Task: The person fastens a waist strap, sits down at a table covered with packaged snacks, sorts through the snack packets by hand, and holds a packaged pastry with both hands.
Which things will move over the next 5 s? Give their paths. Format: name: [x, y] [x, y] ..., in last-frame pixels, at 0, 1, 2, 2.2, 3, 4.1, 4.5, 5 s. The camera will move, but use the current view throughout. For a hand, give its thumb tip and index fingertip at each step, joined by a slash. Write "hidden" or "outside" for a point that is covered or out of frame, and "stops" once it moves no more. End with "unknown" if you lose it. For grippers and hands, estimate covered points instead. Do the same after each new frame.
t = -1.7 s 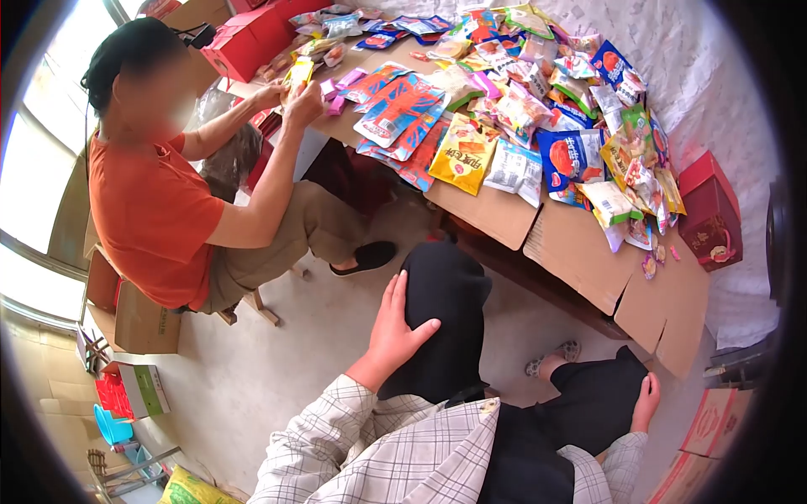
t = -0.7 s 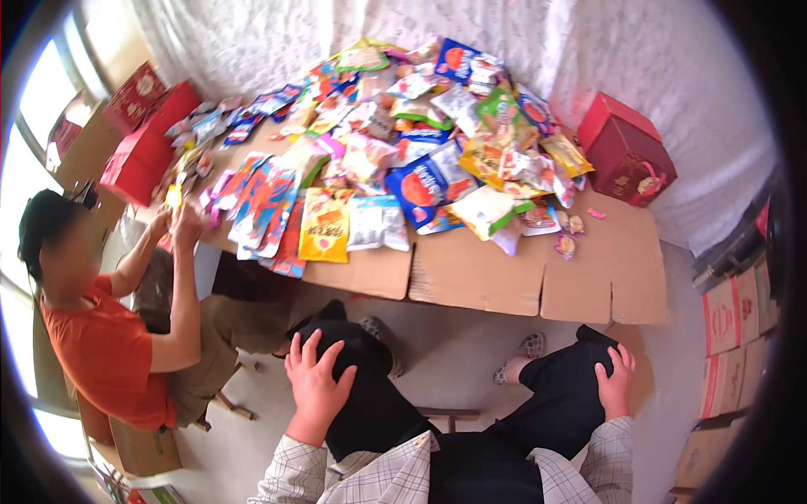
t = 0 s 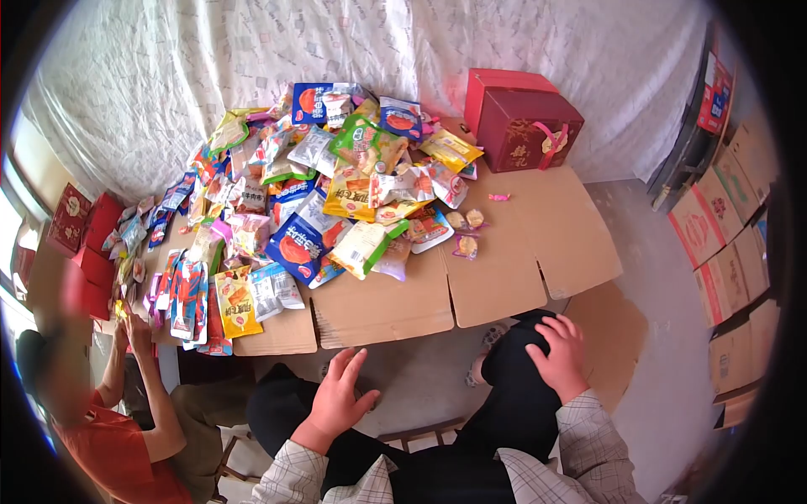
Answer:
green snack bag: [366, 247] [342, 241] [501, 176] [501, 193] stops
yellow flatbread snack packet: hidden [398, 201] [398, 201] [398, 201] [398, 201] [351, 267] [359, 270] [367, 269]
small white and red snack packet: [401, 188] [401, 188] [401, 188] [401, 188] [400, 187] [407, 204] [508, 168] [500, 227]
left hand: [374, 395]/[364, 352] [388, 292]/[374, 256] [419, 301]/[401, 259] [422, 302]/[405, 258] [411, 311]/[408, 273] [350, 280]/[336, 266] [358, 285]/[344, 268] [366, 285]/[351, 268]
right hand: [531, 347]/[541, 329] [361, 239]/[346, 230] [508, 183]/[516, 176] [528, 187]/[544, 185] [427, 191]/[428, 190] [427, 212]/[415, 191] [511, 178]/[521, 162] [500, 229]/[502, 203]

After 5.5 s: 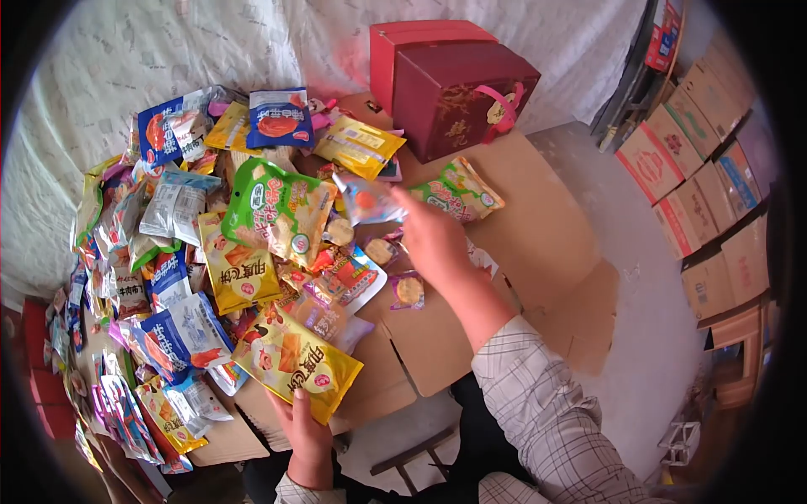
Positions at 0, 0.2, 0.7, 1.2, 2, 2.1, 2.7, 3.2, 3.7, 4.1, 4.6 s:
yellow flatbread snack packet: [298, 360] [293, 363] [283, 365] [267, 372] [283, 367] [289, 365] [319, 366] [327, 357] [322, 370] [345, 342] [347, 342]
small pink and blue snack packet: [369, 200] [429, 166] stops
round pastry in clear wrapper: [328, 316] [328, 316] [315, 321] [313, 321] [503, 154] [486, 184] stops
left hand: [296, 390]/[272, 361] [294, 393]/[270, 363] [280, 392]/[259, 366] [261, 397]/[245, 374] [279, 396]/[260, 374] [284, 394]/[267, 370] [312, 396]/[289, 361] [360, 417]/[377, 410] [382, 454]/[390, 448] [378, 451]/[383, 438] [229, 394]/[221, 376]
right hand: [410, 219]/[399, 192] [461, 192]/[457, 161] [330, 335]/[316, 319] [332, 350]/[302, 331] [516, 176]/[516, 169] [504, 192]/[502, 184] [344, 358]/[322, 330] [339, 407]/[305, 369] [323, 392]/[304, 377] [344, 349]/[337, 339] [331, 385]/[302, 366]

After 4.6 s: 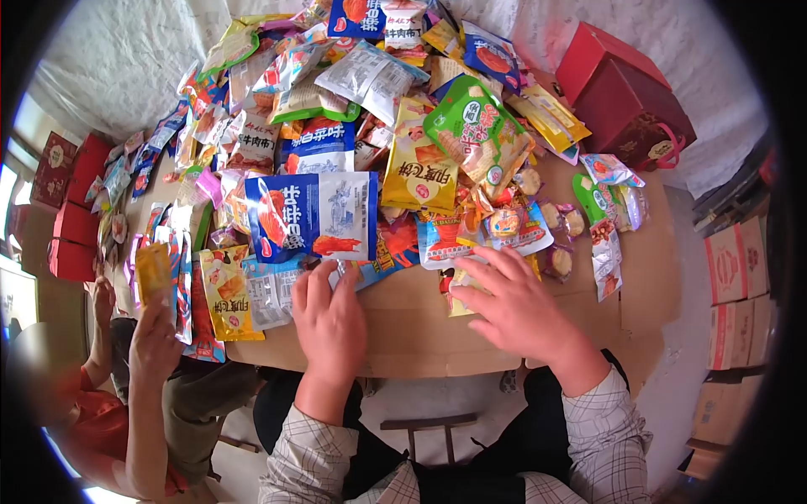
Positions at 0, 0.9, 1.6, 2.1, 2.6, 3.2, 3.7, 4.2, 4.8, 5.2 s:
blue and red lobster packet: [382, 252] [484, 222] [613, 188] [682, 221] [655, 232] [632, 253] [648, 250] stops
dark blue snack packet: [311, 217] [349, 238] [370, 255] [345, 282] [385, 268] [398, 268] [397, 270] [388, 271] stops
green snack bag: [478, 131] [478, 131] [478, 131] [478, 131] [478, 131] [478, 131] [478, 131] [557, 95] [627, 134] [656, 184]
left hand: [346, 296]/[352, 272] [371, 316]/[319, 282] [328, 293]/[320, 273] [308, 299]/[305, 301] [366, 305]/[362, 304] [407, 321]/[399, 270] [415, 335]/[418, 289] [389, 315]/[398, 289] [388, 312]/[404, 281] [388, 308]/[404, 275]
right hand: [475, 322]/[461, 292] [506, 241]/[496, 223] [649, 202]/[641, 188] [708, 228]/[709, 216] [680, 234]/[692, 226] [648, 235]/[656, 221] [468, 230]/[473, 192] [550, 181]/[562, 145] [647, 191]/[655, 178] [684, 219]/[686, 219]

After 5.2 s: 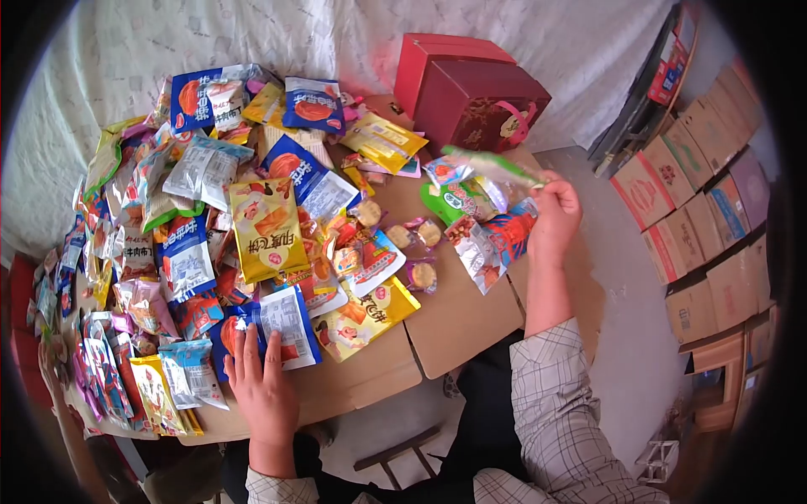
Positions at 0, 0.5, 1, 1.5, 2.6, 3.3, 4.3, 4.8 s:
dark blue snack packet: [265, 334] [266, 334] [277, 347] [314, 261] [340, 270] [408, 190] stops
green snack bag: [494, 166] [454, 193] [433, 197] [433, 197] [433, 197] [433, 197] hidden hidden
yellow flatbread snack packet: [266, 229] [266, 229] [266, 229] [266, 229] [266, 229] [266, 229] [297, 329] [364, 296]
left hand: [273, 366]/[274, 335] [277, 360]/[278, 327] [289, 364]/[286, 340] [295, 373]/[275, 344] [303, 372]/[292, 342] [305, 352]/[271, 310] [332, 394]/[338, 370] [226, 408]/[214, 379]
right hand: [543, 184]/[545, 184] [495, 213]/[484, 213] [350, 329]/[331, 288] [355, 269]/[347, 250] [377, 264]/[369, 246] [407, 233]/[408, 200] [312, 334]/[301, 271] [356, 294]/[339, 261]

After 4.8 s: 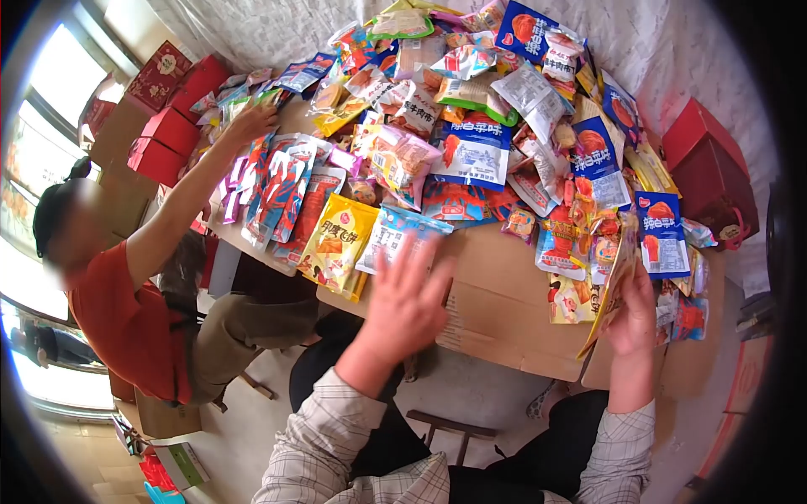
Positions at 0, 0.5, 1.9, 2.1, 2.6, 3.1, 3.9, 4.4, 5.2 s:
yellow flatbread snack packet: [613, 285] [581, 282] [348, 230] stops
light blue and silver packet: [401, 242] [489, 261] [488, 253] [496, 255] [478, 266] [496, 256] [505, 258] stops
blue and red lobster packet: [462, 203] [462, 203] [462, 203] [462, 203] [462, 203] [469, 203] [518, 232] [571, 239] [601, 234]
dark blue snack packet: [473, 150] [473, 150] [473, 150] [473, 150] [473, 150] [473, 150] [473, 150] [477, 172] [479, 179]
left hand: [435, 297]/[456, 266] [460, 293]/[486, 258] [319, 245]/[298, 232] [316, 243]/[291, 230] [457, 253]/[453, 221] [469, 230]/[455, 202] [524, 297]/[544, 276] [454, 223]/[453, 180] [473, 225]/[465, 185]
right hand: [628, 278]/[617, 246] [605, 275]/[598, 245] [503, 310]/[491, 281] [516, 299]/[502, 274] [505, 311]/[490, 288] [507, 306]/[495, 290] [525, 294]/[551, 236] [605, 267]/[607, 250] [615, 266]/[623, 252]

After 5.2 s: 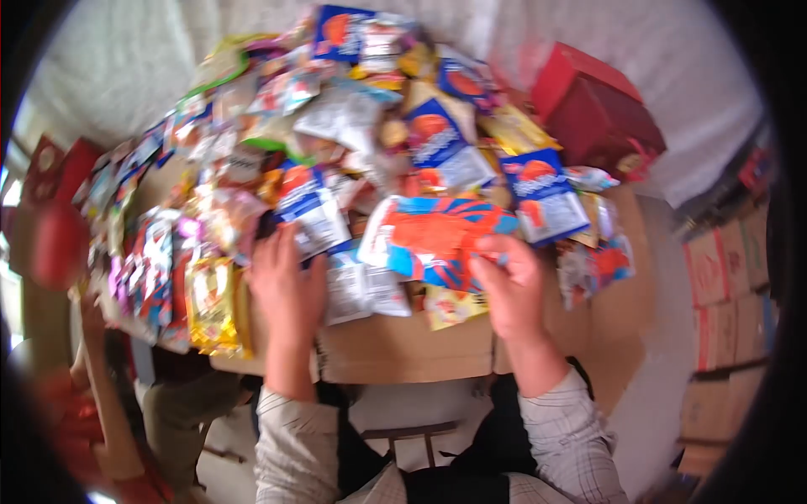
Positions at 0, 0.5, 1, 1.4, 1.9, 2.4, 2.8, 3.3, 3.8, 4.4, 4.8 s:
blue and red lobster packet: [438, 238] [592, 193] [633, 229] [615, 268] [611, 257] stops
dark blue snack packet: [310, 210] [323, 212] [324, 217] [328, 213] [321, 206] [430, 255] [440, 244] [360, 312] [337, 331] [391, 298] [501, 226]
orange and blue snack pouch: hidden hidden hidden hidden hidden [312, 238] [312, 238] [316, 235] [309, 238] [364, 275] [465, 223]
left hand: [315, 261]/[291, 224] [304, 270]/[288, 230] [300, 269]/[284, 225] [293, 259]/[279, 225] [295, 258]/[292, 237] [397, 314]/[410, 296] [335, 282]/[326, 253] [311, 269]/[297, 247] [298, 259]/[292, 262] [414, 369]/[421, 366] [397, 336]/[404, 321]
right hand: [475, 261]/[481, 243] [592, 214]/[596, 198] [656, 241]/[662, 222] [641, 269]/[636, 264] [627, 225]/[625, 215] [468, 264]/[453, 231] [466, 259]/[462, 225] [404, 321]/[392, 290] [386, 341]/[372, 308] [422, 278]/[396, 261] [507, 239]/[477, 215]

